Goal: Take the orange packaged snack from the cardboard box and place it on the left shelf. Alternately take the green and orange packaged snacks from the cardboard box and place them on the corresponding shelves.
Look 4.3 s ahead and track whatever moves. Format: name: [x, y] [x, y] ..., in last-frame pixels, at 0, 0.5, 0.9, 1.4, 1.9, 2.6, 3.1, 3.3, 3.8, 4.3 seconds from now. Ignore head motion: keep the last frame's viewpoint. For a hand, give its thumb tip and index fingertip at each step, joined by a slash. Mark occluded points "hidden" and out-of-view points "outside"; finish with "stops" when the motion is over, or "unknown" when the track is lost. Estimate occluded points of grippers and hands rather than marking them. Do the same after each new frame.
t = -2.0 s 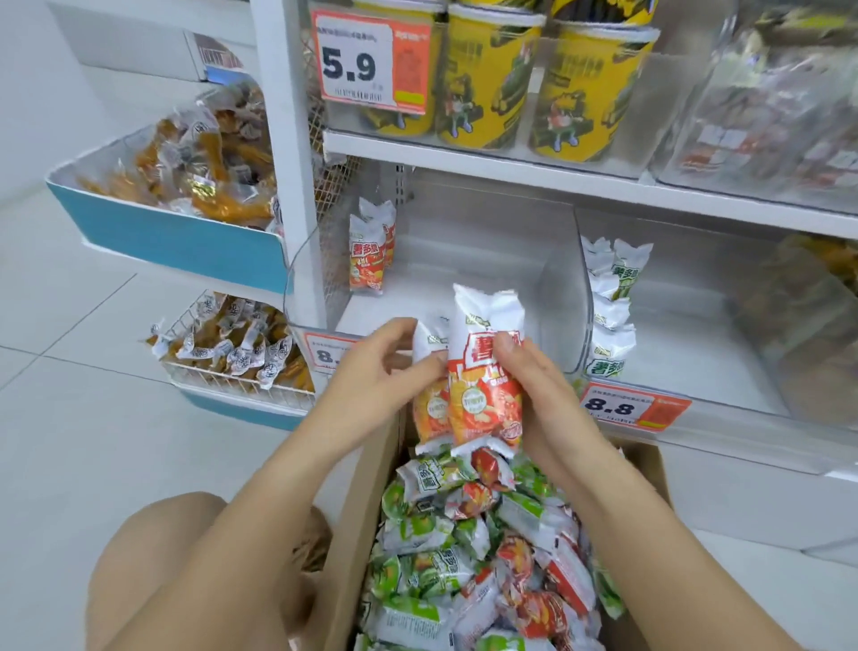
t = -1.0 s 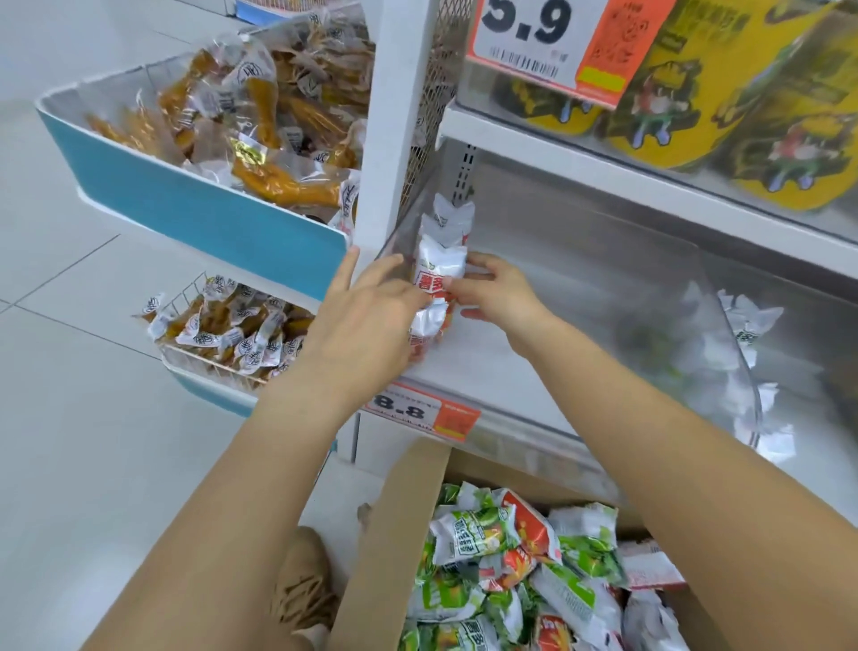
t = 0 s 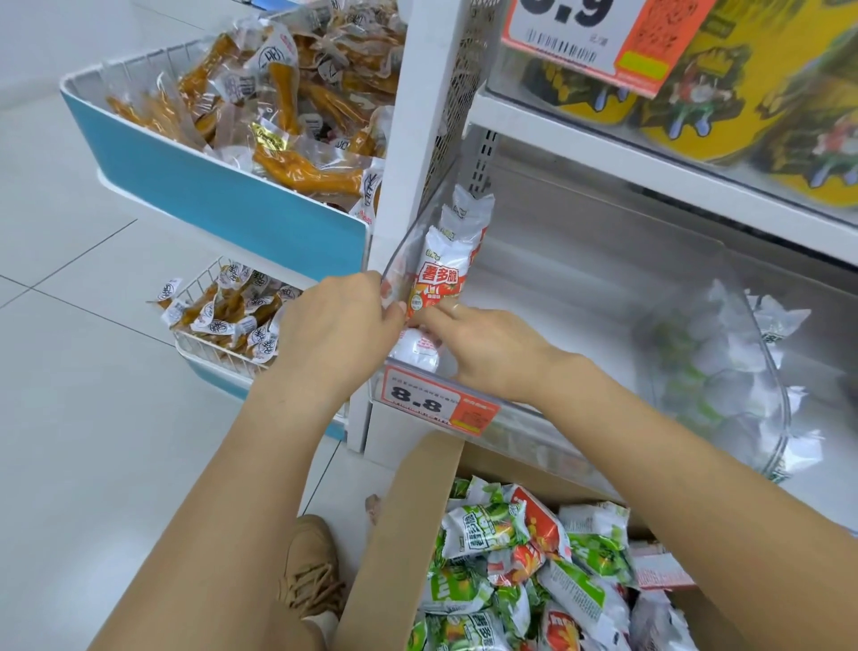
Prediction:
orange snack packet: [418, 348] [426, 312] [425, 314] [433, 301] [427, 306] stops
left hand: [398, 292]/[382, 286] [395, 288]/[383, 283] [393, 290]/[381, 284] [387, 292]/[381, 283] [398, 293]/[378, 272] outside outside outside outside outside
right hand: [430, 366]/[409, 314] [425, 304]/[436, 297] [417, 348]/[440, 315] [414, 328]/[443, 301] [465, 326]/[477, 327] outside outside outside outside outside

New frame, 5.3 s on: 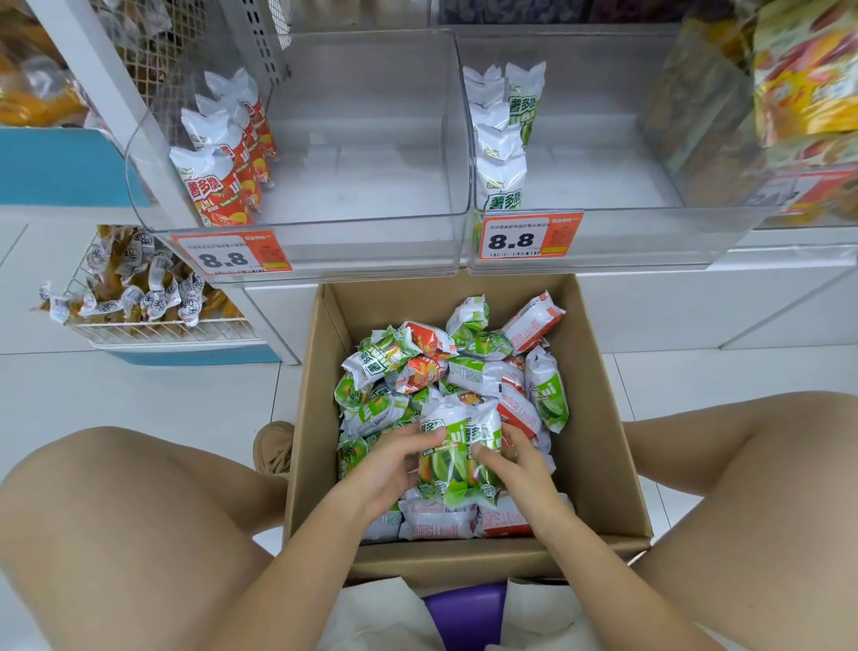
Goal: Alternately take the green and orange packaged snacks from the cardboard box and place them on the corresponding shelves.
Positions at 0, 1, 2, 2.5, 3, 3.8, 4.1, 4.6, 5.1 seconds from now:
green snack packet: [483, 450] [709, 167] [611, 174] [546, 144] [532, 148] stops
green snack packet: [444, 450] [581, 92] [529, 100] stops
green snack packet: [381, 358] [381, 358] [381, 358] [381, 358] [381, 358] [381, 358] [385, 349] [399, 360] [534, 328]
left hand: [451, 434]/[437, 422] [591, 137]/[568, 61] [616, 118]/[619, 111] [560, 136]/[547, 110] [538, 125]/[531, 91] [404, 377]/[402, 370] [383, 374]/[368, 341] [399, 386]/[381, 359] [455, 338]/[459, 293]
right hand: [473, 445]/[484, 419] [696, 171]/[727, 144] [611, 180]/[622, 140] [615, 179]/[610, 155] [629, 174]/[615, 161] [530, 358]/[528, 350] [508, 364]/[505, 355] [489, 355]/[480, 322] [521, 339]/[549, 337]

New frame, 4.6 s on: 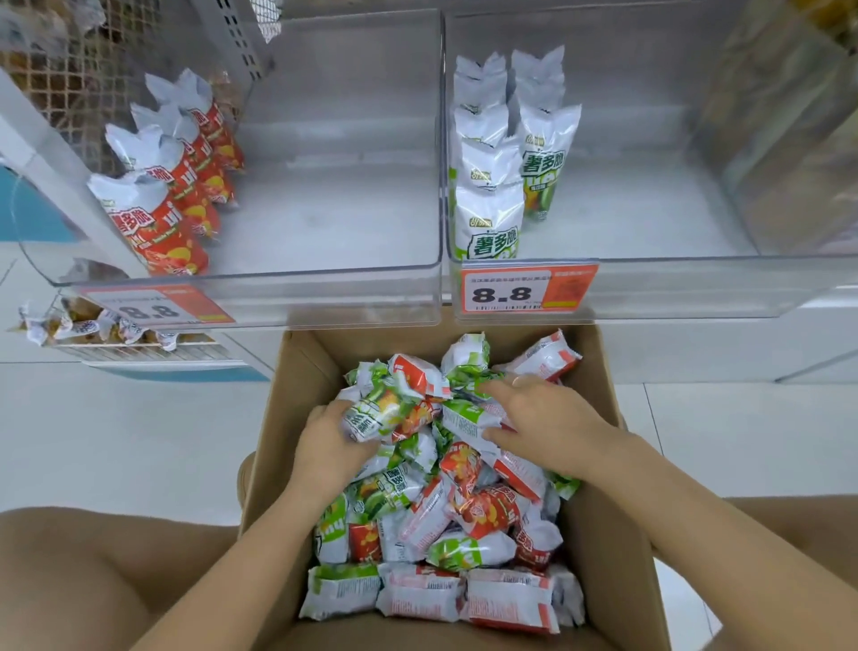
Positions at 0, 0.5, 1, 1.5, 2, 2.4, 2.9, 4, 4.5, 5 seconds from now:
green snack packet: [379, 409] [539, 384] [571, 376] [512, 410] [509, 402] [531, 408] [753, 156] [586, 210] [554, 222] [560, 217]
green snack packet: [465, 357] [465, 357] [470, 354] [466, 439] [437, 418] [457, 494] [608, 101] [559, 166] stops
left hand: [376, 443]/[359, 406] [442, 390]/[450, 335] [481, 366]/[451, 341] [435, 406]/[434, 408] [424, 442]/[424, 403] [481, 503]/[473, 421] [626, 127]/[558, 40] [536, 200]/[484, 194] [507, 218]/[474, 207] [525, 199]/[494, 167]
right hand: [478, 422]/[472, 376] [520, 402]/[558, 395] [542, 382]/[584, 374] [481, 411]/[479, 409] [494, 388]/[474, 388] [529, 416]/[484, 393] [734, 155]/[732, 121] [575, 226]/[601, 176] [560, 225]/[595, 261] [643, 176]/[638, 217]

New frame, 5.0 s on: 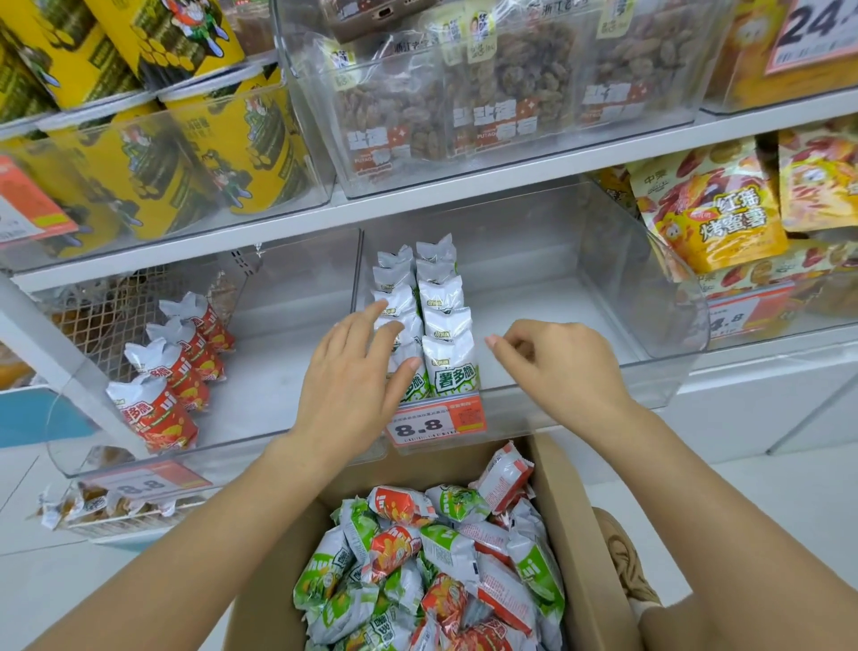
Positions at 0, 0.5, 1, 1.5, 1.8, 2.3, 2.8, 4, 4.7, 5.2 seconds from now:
orange snack packet: outside outside outside outside outside outside outside [299, 626] [88, 457] [108, 415]
orange snack packet: outside outside outside outside outside outside [391, 637] [357, 610] [267, 516] [228, 467]
left hand: [411, 357]/[393, 334] [358, 571]/[363, 550] outside [369, 628]/outside [363, 645]/[380, 648] [359, 645]/[375, 641] [332, 620]/[368, 617] [269, 600]/[320, 589] [17, 426]/[41, 400] [87, 409]/[59, 371]
right hand: [489, 329]/[504, 352] [462, 566]/[466, 562] outside/[448, 630] outside outside outside outside/[395, 606] [372, 594]/[383, 581] [260, 527]/[296, 469] [223, 476]/[260, 424]

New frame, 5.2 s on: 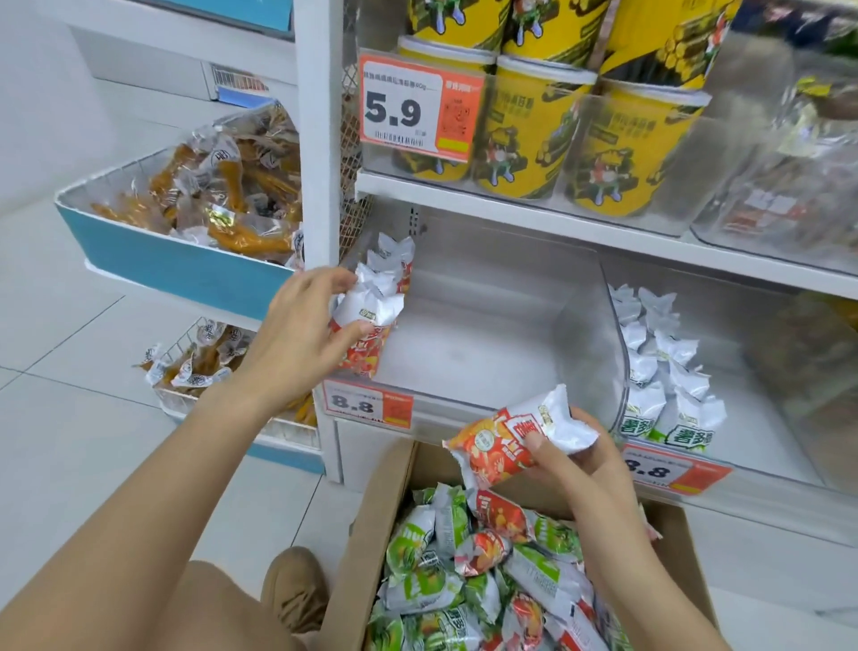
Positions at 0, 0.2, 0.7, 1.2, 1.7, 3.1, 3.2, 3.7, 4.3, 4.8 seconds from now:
orange snack packet: [363, 329] [364, 340] [352, 352] stops
orange snack packet: [517, 438] [506, 411] [474, 396] [451, 309] [428, 273] stops
orange snack packet: [532, 632] [532, 632] [532, 632] [532, 632] [532, 632] [532, 632] [532, 632] [537, 618] outside [602, 642]
left hand: [370, 319]/[353, 273] [361, 337]/[356, 291] [339, 357]/[334, 344] [329, 342]/[324, 334] [332, 335]/[328, 336] [457, 574]/[463, 573] [471, 608]/[472, 603] [549, 625]/[509, 614] outside [499, 551]/[482, 512]
right hand: [528, 447]/[535, 407] [512, 413]/[523, 381] [479, 398]/[500, 362] [437, 311]/[459, 295] [420, 271]/[446, 258] [569, 610]/[556, 605] [578, 643]/[565, 634] outside [568, 626]/[553, 644] [584, 619]/[586, 614]

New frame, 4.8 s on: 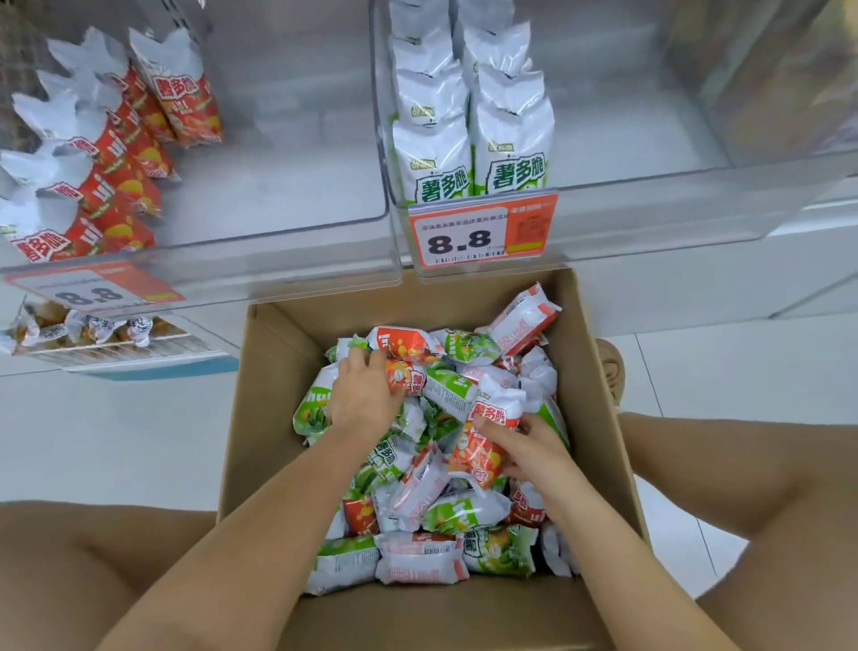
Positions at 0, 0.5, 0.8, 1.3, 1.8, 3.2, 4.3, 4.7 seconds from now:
orange snack packet: [485, 432] [476, 444] [461, 428] [455, 453] [260, 377] [152, 99] [155, 83] [155, 83]
orange snack packet: [401, 377] [399, 386] [394, 406] [391, 425] [216, 362] [142, 166] [139, 149] [146, 150]
left hand: [402, 381]/[380, 351] [370, 403]/[371, 389] [375, 461]/[379, 434] [397, 480]/[395, 427] [196, 369]/[212, 315] [152, 190]/[80, 142] [105, 184]/[44, 118] [103, 180]/[50, 119]
right hand: [472, 416]/[484, 409] [464, 431]/[483, 416] [453, 409]/[466, 405] [438, 441]/[442, 396] [215, 369]/[266, 316] [141, 118]/[168, 83] [134, 145]/[148, 103] [163, 31]/[199, 78]

